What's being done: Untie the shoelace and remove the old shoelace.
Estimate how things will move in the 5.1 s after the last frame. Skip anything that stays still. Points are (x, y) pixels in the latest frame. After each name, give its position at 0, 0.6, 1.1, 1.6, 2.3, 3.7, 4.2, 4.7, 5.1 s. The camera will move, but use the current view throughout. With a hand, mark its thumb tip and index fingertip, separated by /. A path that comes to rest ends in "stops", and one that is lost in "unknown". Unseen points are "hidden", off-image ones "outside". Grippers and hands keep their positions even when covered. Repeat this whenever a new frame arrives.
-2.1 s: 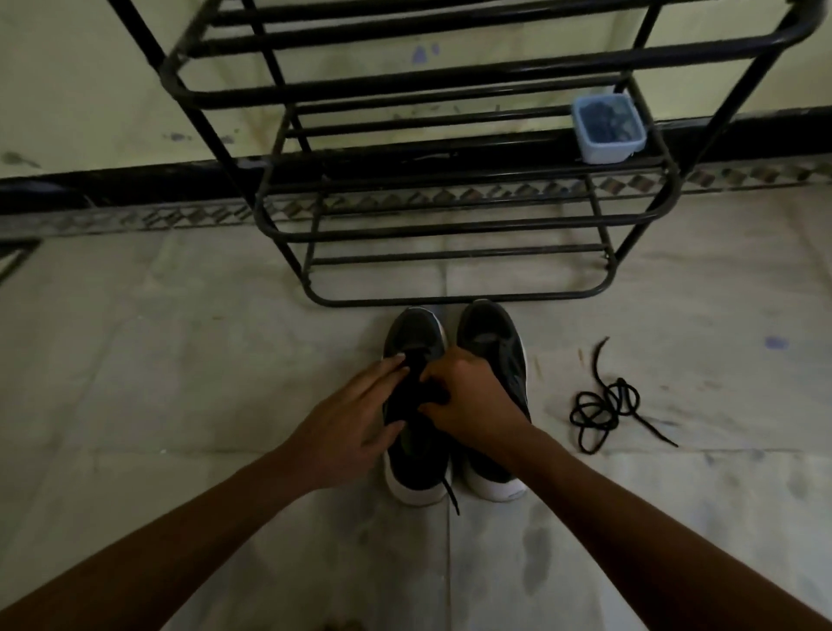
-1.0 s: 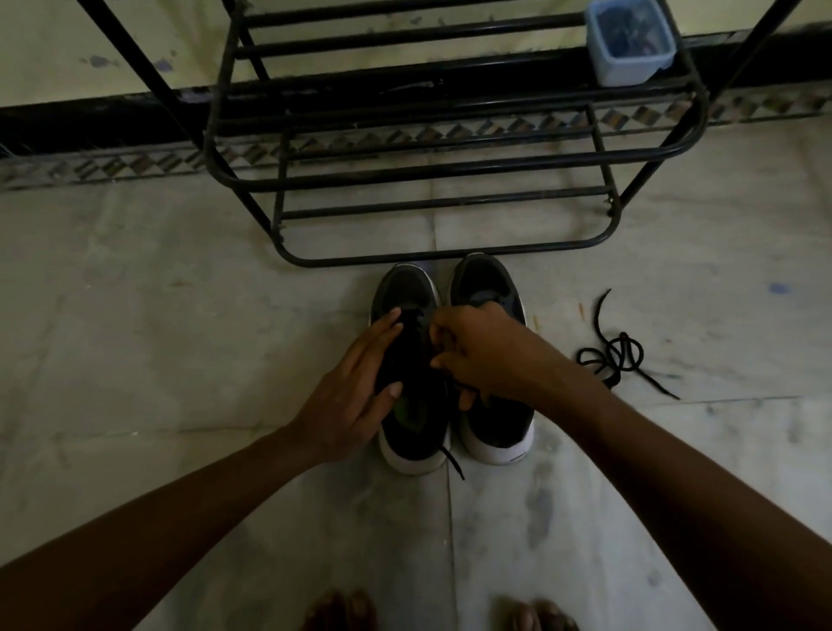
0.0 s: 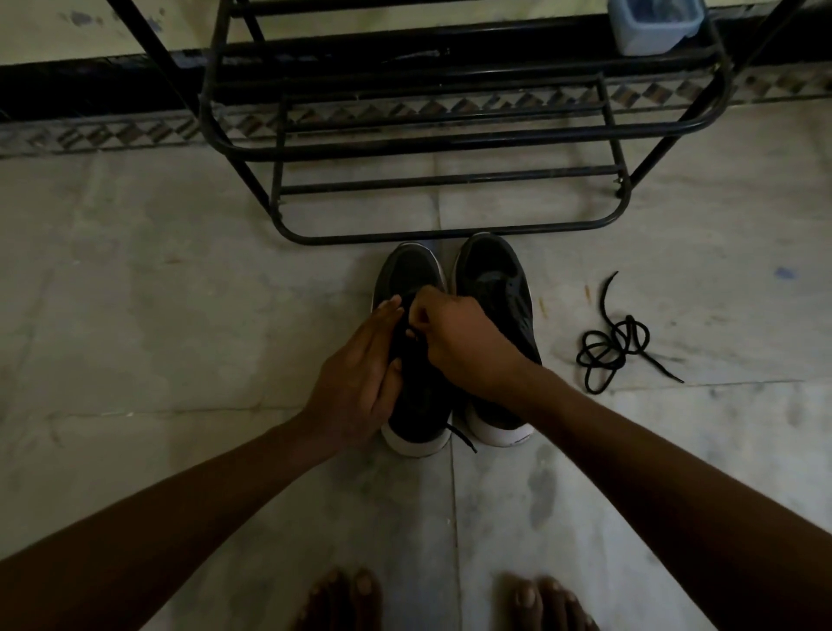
black shoelace: (413, 330) (448, 308) (423, 320) (397, 304) (352, 304) (436, 300) (456, 283) (420, 298) (414, 296)
left hand: (400, 353)/(398, 305) (401, 352)/(400, 305) (407, 331)/(403, 325) (367, 299)/(372, 267) (288, 288)/(290, 289) (407, 361)/(392, 281) (409, 366)/(394, 284) (401, 326)/(399, 330) (390, 278)/(396, 292)
right hand: (420, 325)/(418, 321) (461, 256)/(466, 302) (439, 345)/(447, 313) (427, 366)/(433, 334) (424, 361)/(433, 340) (456, 289)/(456, 273) (483, 275)/(503, 253) (410, 362)/(427, 320) (421, 370)/(420, 342)

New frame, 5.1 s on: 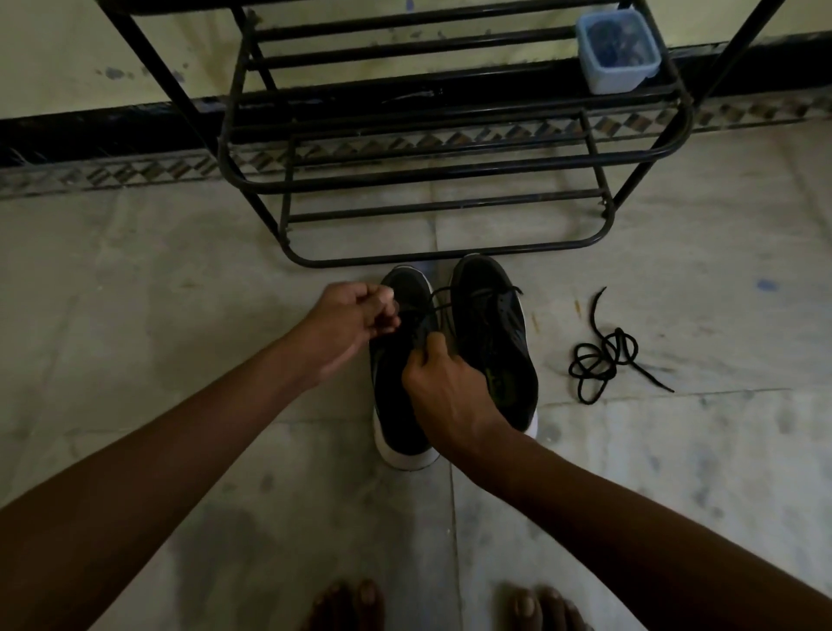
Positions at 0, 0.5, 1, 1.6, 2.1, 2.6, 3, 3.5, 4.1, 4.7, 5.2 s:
black shoelace: (411, 312) (411, 318) (363, 299) (388, 333) (399, 321) (426, 307) (427, 307) (444, 312) (415, 310) (370, 301) (349, 323)
left hand: (389, 296)/(393, 308) (398, 321)/(397, 327) (351, 271)/(351, 261) (392, 379)/(392, 298) (401, 380)/(393, 295) (403, 379)/(393, 299) (405, 381)/(398, 299) (404, 375)/(394, 298) (398, 329)/(397, 331) (352, 267)/(341, 260) (315, 320)/(302, 325)
right hand: (418, 382)/(418, 355) (419, 378)/(423, 354) (418, 380)/(422, 352) (410, 358)/(413, 338) (411, 333)/(408, 311) (435, 306)/(437, 296) (415, 308)/(422, 297) (467, 317)/(465, 281) (415, 384)/(416, 327) (426, 380)/(427, 318) (427, 375)/(427, 316)

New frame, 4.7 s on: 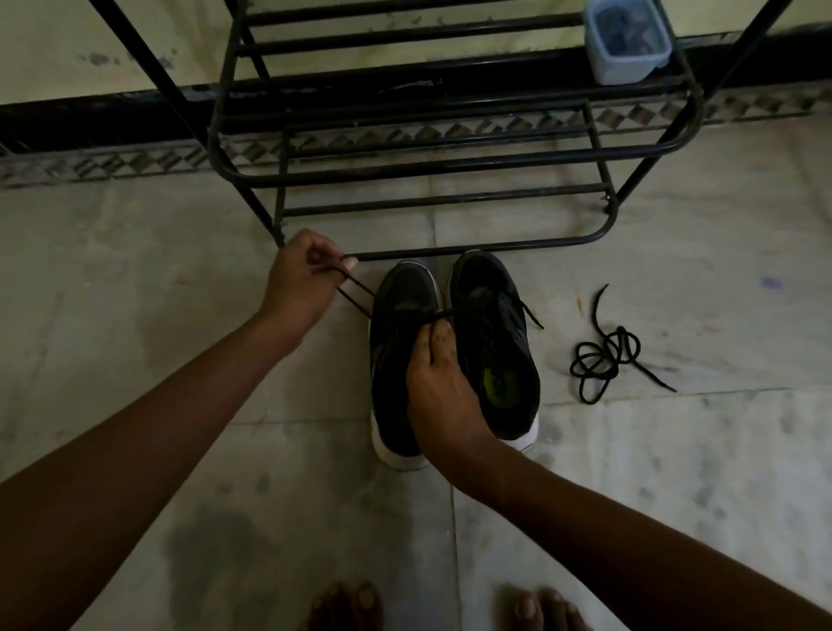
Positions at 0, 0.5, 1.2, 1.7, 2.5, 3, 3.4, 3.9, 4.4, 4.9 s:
black shoelace: (368, 299) (346, 321) (406, 311) (402, 306) (440, 284) (456, 304) (481, 264) (436, 296) (423, 297) (388, 308)
left hand: (349, 264)/(338, 257) (311, 319)/(297, 324) (392, 387)/(390, 293) (401, 383)/(393, 293) (410, 386)/(396, 293) (410, 389)/(395, 294) (406, 386)/(395, 296) (407, 331)/(396, 325) (383, 303)/(381, 287) (358, 332)/(358, 319)
right hand: (425, 381)/(427, 317) (426, 375)/(427, 314) (421, 325)/(418, 323) (419, 325)/(415, 302) (448, 252)/(453, 293) (484, 292)/(496, 298) (496, 277)/(515, 278) (403, 364)/(412, 325) (426, 372)/(428, 312) (425, 373)/(427, 312)

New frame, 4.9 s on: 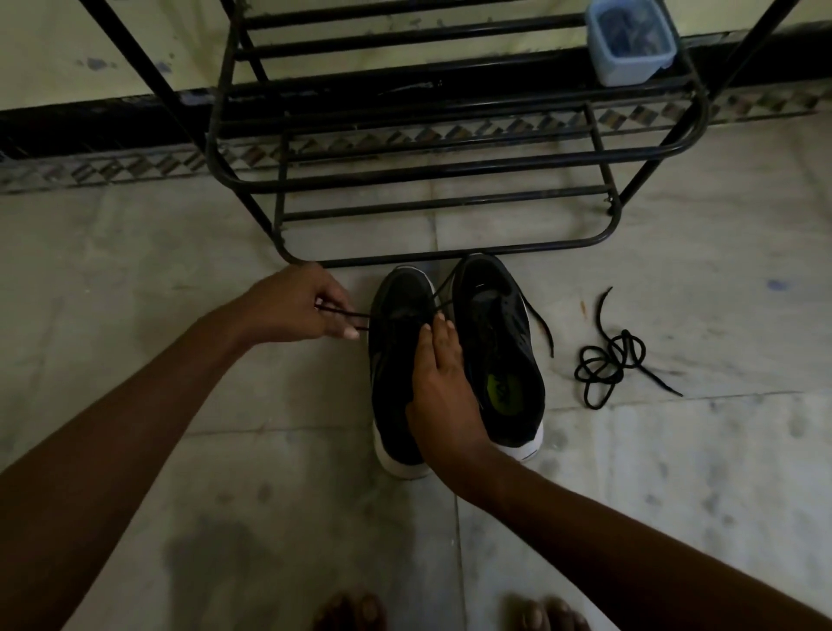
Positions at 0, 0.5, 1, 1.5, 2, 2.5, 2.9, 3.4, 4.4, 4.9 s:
black shoelace: (390, 314) (358, 317) (354, 302) (387, 313) (387, 311) (385, 314) (386, 312) (357, 293) (416, 300) (414, 295)
left hand: (360, 339)/(359, 326) (247, 316)/(245, 295) (316, 279)/(314, 280) (371, 315)/(374, 307) (366, 332)/(378, 318) (370, 338)/(369, 328) (373, 326)/(384, 314) (339, 289)/(347, 276) (398, 387)/(394, 298) (406, 382)/(395, 300)
right hand: (428, 379)/(429, 317) (424, 373)/(427, 314) (422, 373)/(426, 313) (418, 372)/(418, 317) (419, 374)/(418, 316) (421, 374)/(419, 316) (420, 374)/(419, 316) (423, 377)/(419, 316) (425, 319)/(410, 306) (427, 304)/(415, 280)

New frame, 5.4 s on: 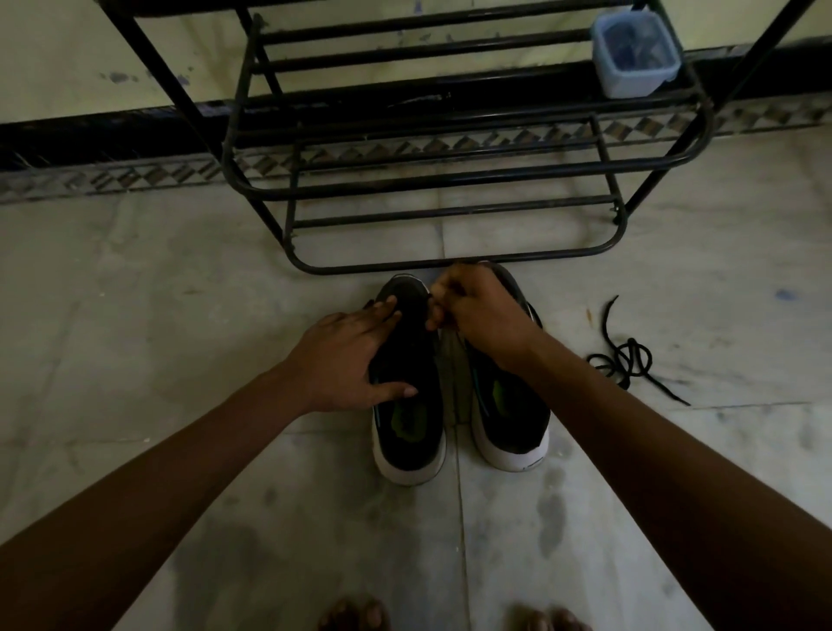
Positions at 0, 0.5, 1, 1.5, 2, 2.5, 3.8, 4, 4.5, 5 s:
black shoelace: (435, 299) (441, 292) (445, 283) (461, 279) (481, 257) (495, 252) (455, 295) (445, 295) (408, 304) (370, 294)
left hand: (414, 390)/(400, 308) (415, 389)/(400, 307) (412, 388)/(398, 302) (412, 392)/(396, 309) (412, 391)/(396, 310) (411, 392)/(398, 309) (383, 313)/(387, 319) (377, 295)/(376, 305) (362, 250)/(361, 257) (378, 285)/(374, 308)
right hand: (441, 290)/(432, 301) (449, 271)/(446, 290) (461, 260)/(453, 280) (500, 254)/(488, 255) (514, 231)/(502, 226) (501, 223)/(521, 232) (417, 388)/(418, 337) stops

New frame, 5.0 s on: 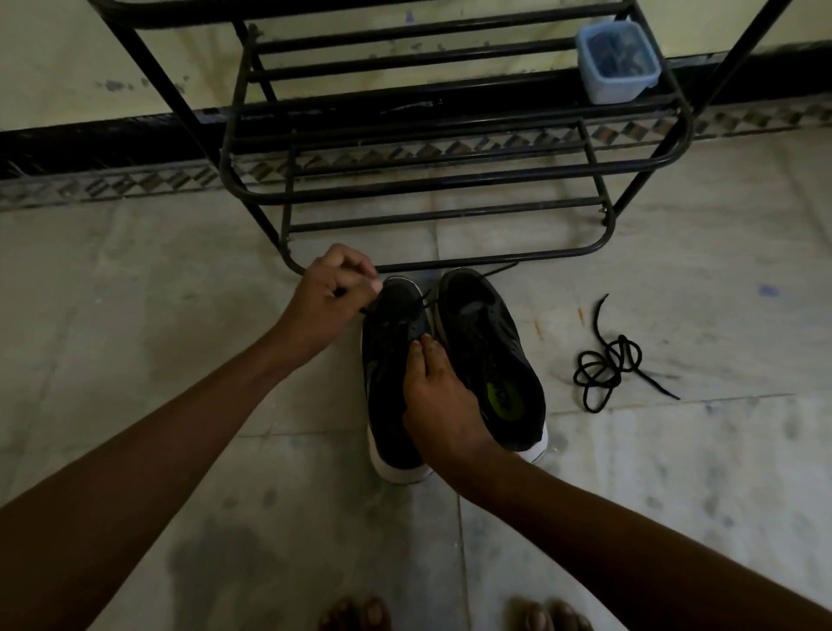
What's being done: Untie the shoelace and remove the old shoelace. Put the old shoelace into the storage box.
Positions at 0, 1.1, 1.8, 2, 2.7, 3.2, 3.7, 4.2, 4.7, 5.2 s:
black shoelace: (367, 294) (359, 319) (334, 364) (365, 342) (584, 333) (582, 337) (587, 353) stops
small blue plastic storage box: (618, 61) (618, 61) (618, 61) (618, 61) (618, 61) (618, 61) (618, 61) (618, 61) (616, 64) (512, 189)
left hand: (374, 286)/(370, 308) (375, 265)/(371, 298) (392, 341)/(368, 371) (419, 295)/(402, 328) (606, 314)/(607, 317) (567, 349)/(564, 334) (595, 318)/(598, 307) (620, 65)/(600, 59) (602, 62)/(597, 76) (463, 178)/(481, 170)
right hand: (415, 392)/(416, 336) (412, 390)/(415, 336) (412, 372)/(408, 363) (450, 343)/(437, 344) (653, 360)/(635, 349) (618, 359)/(630, 344) (654, 337)/(654, 321) (703, 81)/(693, 104) (639, 64)/(644, 67) (553, 217)/(553, 221)

